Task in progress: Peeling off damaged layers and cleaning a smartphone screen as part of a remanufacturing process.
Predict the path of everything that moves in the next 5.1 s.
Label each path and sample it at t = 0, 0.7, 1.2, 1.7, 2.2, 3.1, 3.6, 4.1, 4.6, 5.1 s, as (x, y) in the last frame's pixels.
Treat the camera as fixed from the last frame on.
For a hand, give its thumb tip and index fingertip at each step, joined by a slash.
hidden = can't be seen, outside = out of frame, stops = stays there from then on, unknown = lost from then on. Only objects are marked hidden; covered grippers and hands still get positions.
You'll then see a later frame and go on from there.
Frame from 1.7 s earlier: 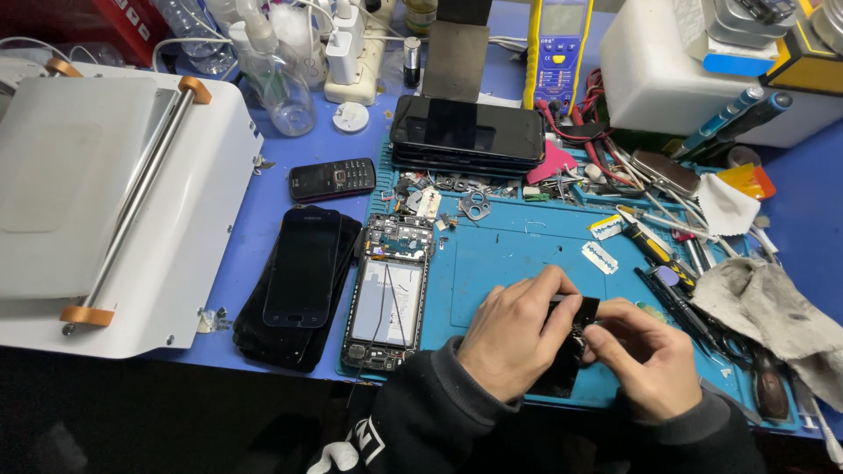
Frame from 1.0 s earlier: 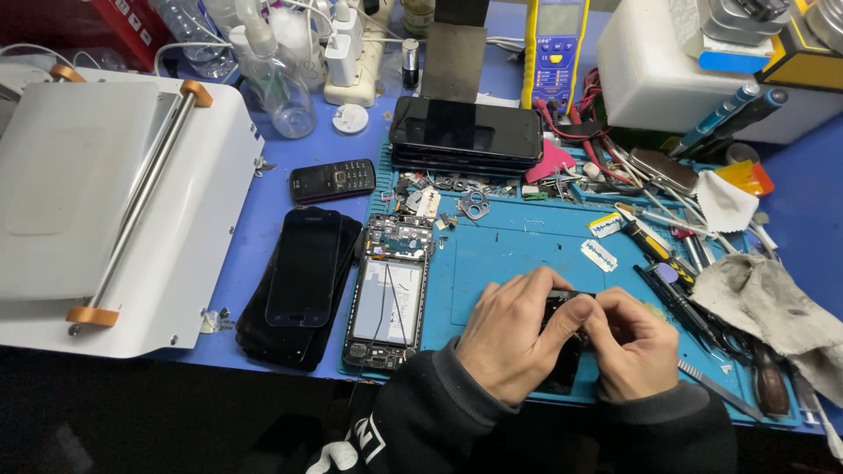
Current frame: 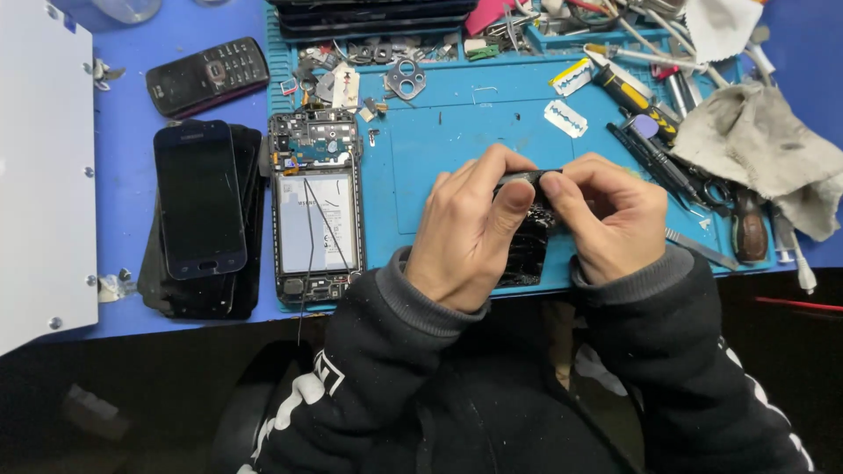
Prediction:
left hand: (533, 183)/(525, 176) (551, 183)/(518, 177) (549, 187)/(522, 171) (546, 196)/(525, 177) (543, 190)/(519, 175) (538, 193)/(522, 174) (539, 203)/(519, 186) (544, 206)/(518, 183) (537, 201)/(510, 180) (543, 207)/(513, 185)
right hand: (551, 182)/(551, 192) (540, 217)/(542, 194) (536, 219)/(544, 205) (537, 226)/(542, 206) (536, 226)/(543, 206) (538, 224)/(546, 204) (539, 228)/(548, 211) (538, 232)/(546, 210) (535, 233)/(545, 220) (539, 233)/(551, 223)

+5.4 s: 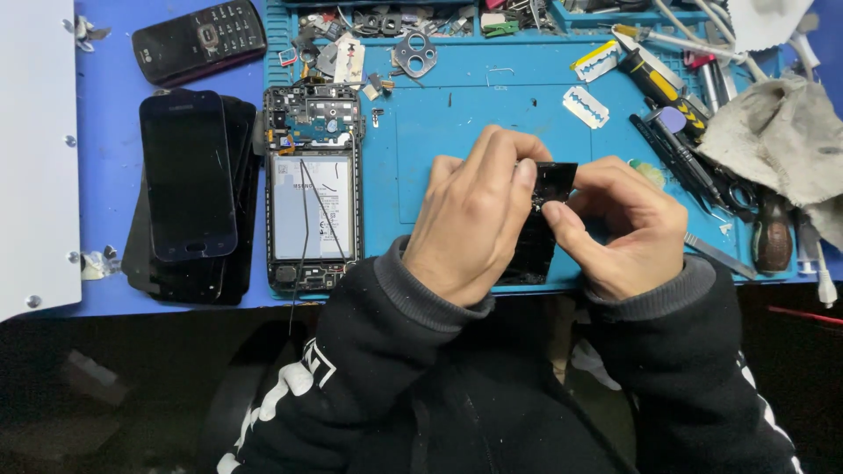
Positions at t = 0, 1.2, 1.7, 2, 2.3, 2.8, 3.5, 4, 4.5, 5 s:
left hand: (541, 172)/(535, 152) (554, 173)/(538, 160) (564, 170)/(542, 157) (550, 170)/(532, 162) (576, 181)/(538, 163) (578, 180)/(542, 163) (558, 181)/(542, 172) (562, 177)/(539, 170) (564, 169)/(539, 171) (567, 178)/(547, 181)

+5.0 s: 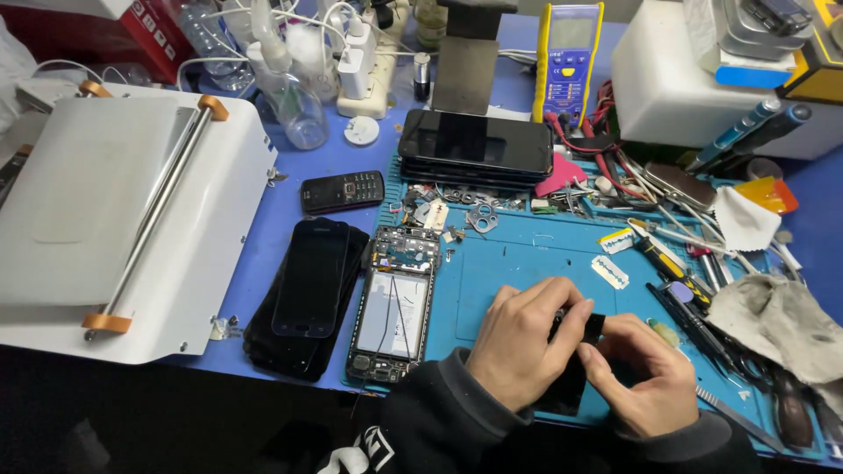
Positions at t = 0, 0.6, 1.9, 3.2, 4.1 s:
left hand: (588, 312)/(574, 315) (584, 317)/(577, 314) (574, 335)/(583, 307) (588, 317)/(580, 309) (577, 326)/(577, 305)
right hand: (583, 353)/(596, 336) (584, 352)/(596, 333) (606, 327)/(598, 320) (595, 356)/(602, 327) (593, 316)/(596, 321)

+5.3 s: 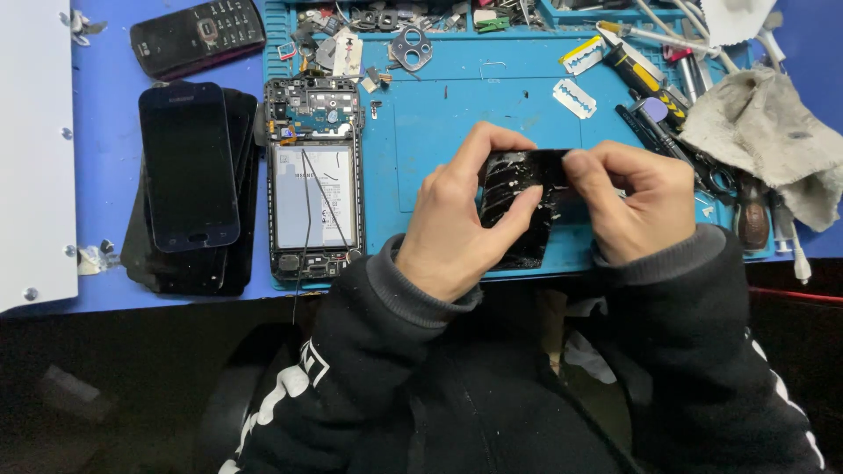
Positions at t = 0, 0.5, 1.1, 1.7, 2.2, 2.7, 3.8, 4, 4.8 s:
left hand: (538, 184)/(520, 152) (535, 178)/(516, 152) (532, 172)/(515, 153) (539, 171)/(519, 158) (544, 171)/(523, 155) (554, 191)/(528, 151) (529, 196)/(512, 167) (544, 218)/(521, 171) (531, 170)/(513, 172)
right hand: (570, 171)/(563, 173) (560, 206)/(560, 181) (560, 201)/(561, 183) (562, 212)/(562, 183) (550, 210)/(554, 182) (553, 193)/(558, 180) (552, 165)/(558, 157) (536, 178)/(548, 163) (521, 194)/(542, 154)

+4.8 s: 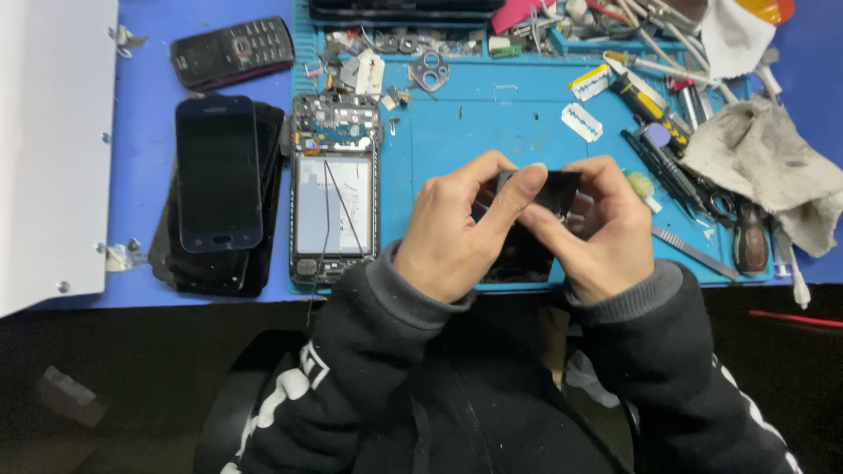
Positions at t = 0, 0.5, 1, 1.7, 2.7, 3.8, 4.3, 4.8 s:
left hand: (546, 191)/(529, 192) (542, 225)/(529, 191) (531, 193)/(523, 185) (535, 192)/(529, 174) (536, 221)/(531, 180) (523, 174)/(514, 179) (532, 205)/(525, 177) (526, 220)/(521, 173)
right hand: (534, 214)/(556, 177) (546, 191)/(550, 188) (543, 210)/(546, 187) (539, 211)/(545, 183) (534, 199)/(544, 179) (523, 221)/(530, 180) (532, 182)/(537, 176) (528, 180)/(538, 178)

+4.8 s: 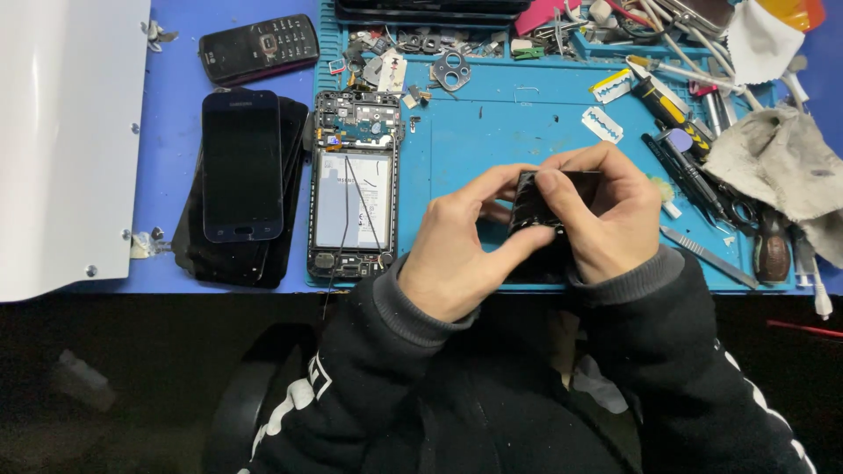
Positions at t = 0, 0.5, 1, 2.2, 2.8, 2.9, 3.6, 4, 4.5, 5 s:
cracked black smartphone screen: (548, 224) (548, 228) (542, 229) (554, 238) (550, 231) (553, 233) (564, 241) (539, 223) (547, 229) (554, 227)
left hand: (546, 223)/(542, 175) (536, 196)/(537, 176) (528, 185)/(526, 192) (538, 210)/(538, 186) (535, 194)/(533, 180) (540, 208)/(540, 182) (560, 233)/(551, 192) (520, 192)/(522, 177) (528, 182)/(528, 195) (551, 215)/(547, 184)
right hand: (547, 182)/(557, 180) (551, 187)/(558, 178) (540, 222)/(549, 190) (550, 194)/(557, 188) (549, 180)/(558, 188) (550, 183)/(563, 188) (555, 195)/(568, 186) (535, 201)/(548, 175) (533, 217)/(557, 187) (552, 186)/(562, 180)

